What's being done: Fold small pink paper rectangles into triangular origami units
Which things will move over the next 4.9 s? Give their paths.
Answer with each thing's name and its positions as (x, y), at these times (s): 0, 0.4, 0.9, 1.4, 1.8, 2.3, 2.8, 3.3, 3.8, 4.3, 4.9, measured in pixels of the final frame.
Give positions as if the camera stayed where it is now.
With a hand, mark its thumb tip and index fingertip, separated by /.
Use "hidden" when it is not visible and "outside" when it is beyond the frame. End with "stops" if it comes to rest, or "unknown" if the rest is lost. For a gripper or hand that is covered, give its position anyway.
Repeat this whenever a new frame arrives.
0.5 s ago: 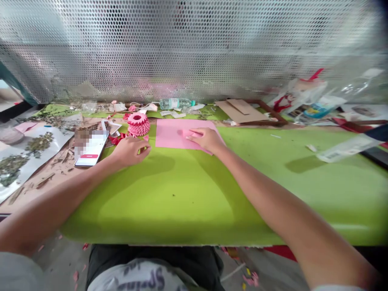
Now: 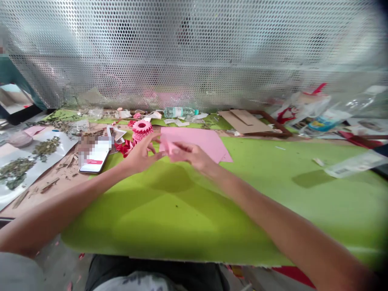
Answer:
small pink paper piece: (172, 148) (170, 153) (173, 149) (165, 158) (167, 157) (165, 157) (166, 158) (169, 154) stops
left hand: (162, 154)/(164, 140) (164, 152)/(161, 144) (164, 156)/(164, 157) (164, 154)/(163, 151) (164, 154)/(164, 151) (164, 152)/(164, 152) (164, 153)/(164, 153) (167, 160)/(166, 146) (166, 160)/(165, 148) (164, 160)/(158, 168) (165, 159)/(158, 167)
right hand: (172, 150)/(168, 144) (169, 145)/(165, 151) (168, 157)/(163, 156) (170, 154)/(164, 151) (168, 154)/(165, 150) (168, 154)/(166, 150) (162, 166)/(163, 170) (164, 162)/(164, 162) (164, 162)/(163, 161) (165, 161)/(163, 161) (165, 163)/(165, 165)

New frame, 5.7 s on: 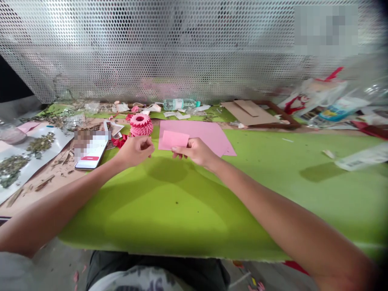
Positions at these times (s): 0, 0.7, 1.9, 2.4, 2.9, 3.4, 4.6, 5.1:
small pink paper piece: (175, 141) (162, 143) (165, 155) (162, 149) (166, 149) (161, 141) (163, 145) (163, 145)
left hand: (153, 148)/(150, 153) (155, 146)/(155, 149) (160, 153)/(162, 151) (152, 144)/(154, 145) (161, 158)/(166, 140) (155, 141)/(156, 127) (161, 151)/(160, 138) (160, 151)/(159, 140)
right hand: (170, 150)/(172, 155) (172, 149)/(172, 153) (167, 154)/(167, 155) (175, 145)/(174, 146) (171, 145)/(177, 154) (172, 144)/(175, 156) (171, 146)/(173, 152) (170, 147)/(173, 152)

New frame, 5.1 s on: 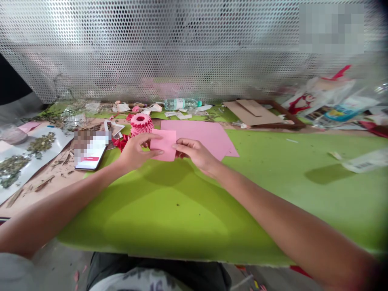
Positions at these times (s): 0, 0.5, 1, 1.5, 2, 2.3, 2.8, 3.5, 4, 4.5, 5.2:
small pink paper piece: (164, 145) (163, 149) (164, 150) (165, 153) (165, 157) (167, 149) (166, 152) (163, 148) (164, 154) stops
left hand: (160, 152)/(160, 140) (160, 148)/(161, 146) (159, 144)/(160, 149) (161, 151)/(164, 148) (161, 152)/(160, 155) (149, 139)/(150, 141) (165, 150)/(163, 152) (162, 155)/(164, 140) (151, 151)/(161, 153) (154, 156)/(162, 150) (155, 155)/(163, 150)
right hand: (171, 147)/(174, 152) (172, 145)/(172, 146) (172, 148)/(171, 150) (169, 154)/(169, 154) (168, 154)/(167, 156) (174, 147)/(173, 150) (168, 151)/(167, 152) (168, 151)/(176, 158) (170, 160)/(169, 157) (167, 162)/(162, 151) (171, 157)/(163, 149)

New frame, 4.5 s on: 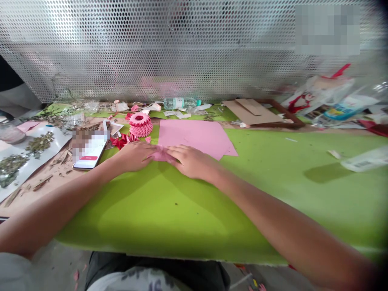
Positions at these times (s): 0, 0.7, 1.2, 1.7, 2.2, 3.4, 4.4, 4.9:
small pink paper half-rectangle: hidden hidden hidden hidden (167, 154) (181, 145) (178, 137) (178, 137)
left hand: (153, 155)/(161, 150) (154, 155)/(162, 149) (158, 154)/(160, 150) (156, 155)/(157, 153) (153, 155)/(152, 156) (153, 156)/(154, 160) (161, 164)/(168, 154) (163, 153)/(161, 150)
right hand: (166, 161)/(161, 150) (170, 157)/(162, 148) (167, 156)/(160, 149) (168, 156)/(160, 150) (169, 156)/(161, 150) (178, 146)/(177, 143) (169, 145)/(174, 156) (165, 153)/(166, 158)

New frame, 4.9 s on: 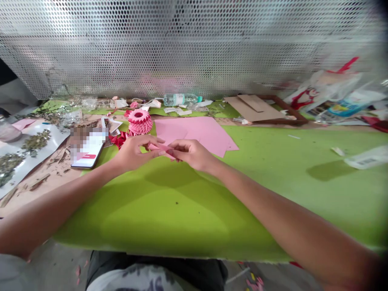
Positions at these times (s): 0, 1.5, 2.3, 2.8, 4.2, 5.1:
left hand: (163, 151)/(161, 148) (162, 147)/(164, 146) (164, 149)/(166, 149) (163, 153)/(164, 141) (162, 143)/(160, 134) (156, 145)/(157, 147)
right hand: (166, 151)/(166, 156) (170, 146)/(167, 146) (162, 156)/(161, 157) (164, 155)/(164, 157) (171, 150)/(168, 147) (170, 146)/(170, 148)

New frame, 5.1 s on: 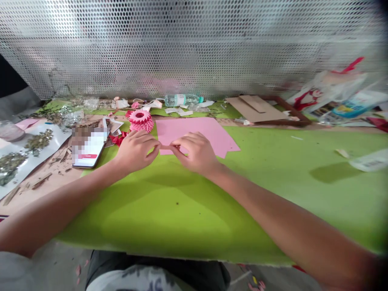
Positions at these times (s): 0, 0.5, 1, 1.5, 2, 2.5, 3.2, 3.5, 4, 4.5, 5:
small pink paper piece: (166, 148) (167, 150) (166, 151) (166, 149) (163, 150) (162, 158) (163, 159) (163, 163) (165, 158) (167, 150) (167, 152)
left hand: (157, 145)/(158, 147) (162, 151)/(164, 149) (160, 151)/(161, 148) (155, 147)/(159, 152) (160, 150)/(157, 152) (159, 152)/(168, 147) (162, 154)/(163, 156) (161, 156)/(165, 158) (163, 154)/(164, 155) (161, 154)/(169, 148) (164, 153)/(162, 152)
right hand: (171, 147)/(171, 148) (168, 151)/(169, 153) (170, 152)/(171, 152) (174, 148)/(174, 150) (168, 156)/(162, 148) (165, 166)/(163, 166) (165, 162)/(167, 159) (165, 169)/(167, 168) (164, 161)/(168, 161) (170, 153)/(172, 152) (168, 155)/(168, 150)

